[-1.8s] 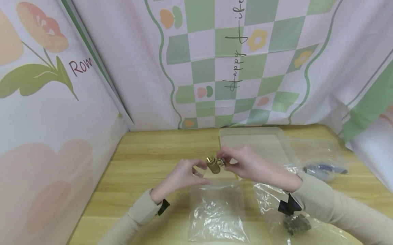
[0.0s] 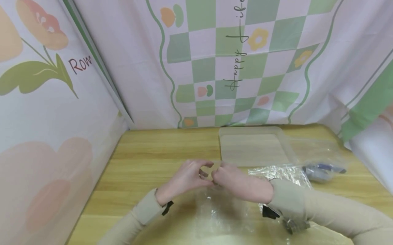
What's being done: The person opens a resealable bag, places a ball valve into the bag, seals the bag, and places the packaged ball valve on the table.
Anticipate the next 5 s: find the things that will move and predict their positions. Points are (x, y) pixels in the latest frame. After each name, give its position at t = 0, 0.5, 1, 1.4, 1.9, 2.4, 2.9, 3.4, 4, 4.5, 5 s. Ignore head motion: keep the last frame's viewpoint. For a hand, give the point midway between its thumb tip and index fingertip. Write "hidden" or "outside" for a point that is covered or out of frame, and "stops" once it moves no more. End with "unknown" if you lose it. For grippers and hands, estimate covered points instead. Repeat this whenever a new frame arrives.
brass ball valve with yellow handle: (216, 186) (217, 193) (218, 193) (218, 194) (218, 193) (218, 194) (217, 195) (217, 199) stops
clear resealable plastic bag: (222, 206) (220, 207) (219, 207) (220, 207) (221, 208) (220, 208) (220, 205) (219, 201) stops
left hand: (223, 176) (222, 178) (222, 178) (222, 178) (224, 179) (219, 176) (212, 172) (207, 170) (210, 167) (210, 167) (215, 168)
right hand: (228, 185) (225, 187) (230, 188) (235, 178) (254, 182) (257, 174) (256, 172) (254, 168) (253, 168) (250, 171) (247, 166)

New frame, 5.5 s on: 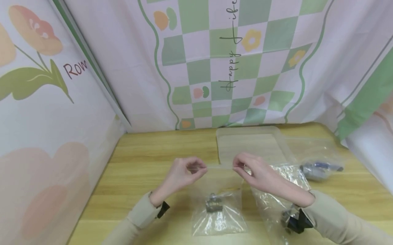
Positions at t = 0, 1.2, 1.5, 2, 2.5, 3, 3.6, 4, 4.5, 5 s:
brass ball valve with yellow handle: (214, 204) (212, 206) (211, 206) (209, 206) (208, 206) (210, 208) (211, 207) (208, 205) (202, 199) (201, 195)
clear resealable plastic bag: (217, 200) (214, 202) (215, 203) (212, 202) (210, 198) (212, 197) (212, 194) (209, 190) (205, 186) (201, 180)
left hand: (215, 170) (221, 173) (221, 173) (215, 170) (211, 167) (203, 162) (198, 160) (194, 153) (192, 150) (187, 144)
right hand: (242, 169) (230, 173) (227, 174) (234, 171) (244, 169) (249, 165) (249, 165) (243, 159) (233, 161) (229, 187)

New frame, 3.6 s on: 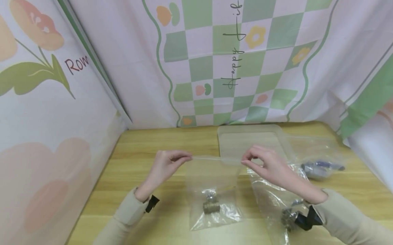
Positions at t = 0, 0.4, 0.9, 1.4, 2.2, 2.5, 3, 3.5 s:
brass ball valve with yellow handle: (212, 205) (209, 202) (203, 197) (202, 193) (198, 187) (194, 183) (193, 179) (192, 179)
clear resealable plastic bag: (213, 192) (211, 187) (206, 183) (203, 178) (197, 171) (195, 167) (194, 164) (193, 164)
left hand: (199, 157) (195, 150) (194, 147) (189, 141) (184, 141) (185, 139) stops
right hand: (251, 163) (244, 157) (234, 159) (230, 185) (230, 188) (228, 186) (224, 183) (224, 182)

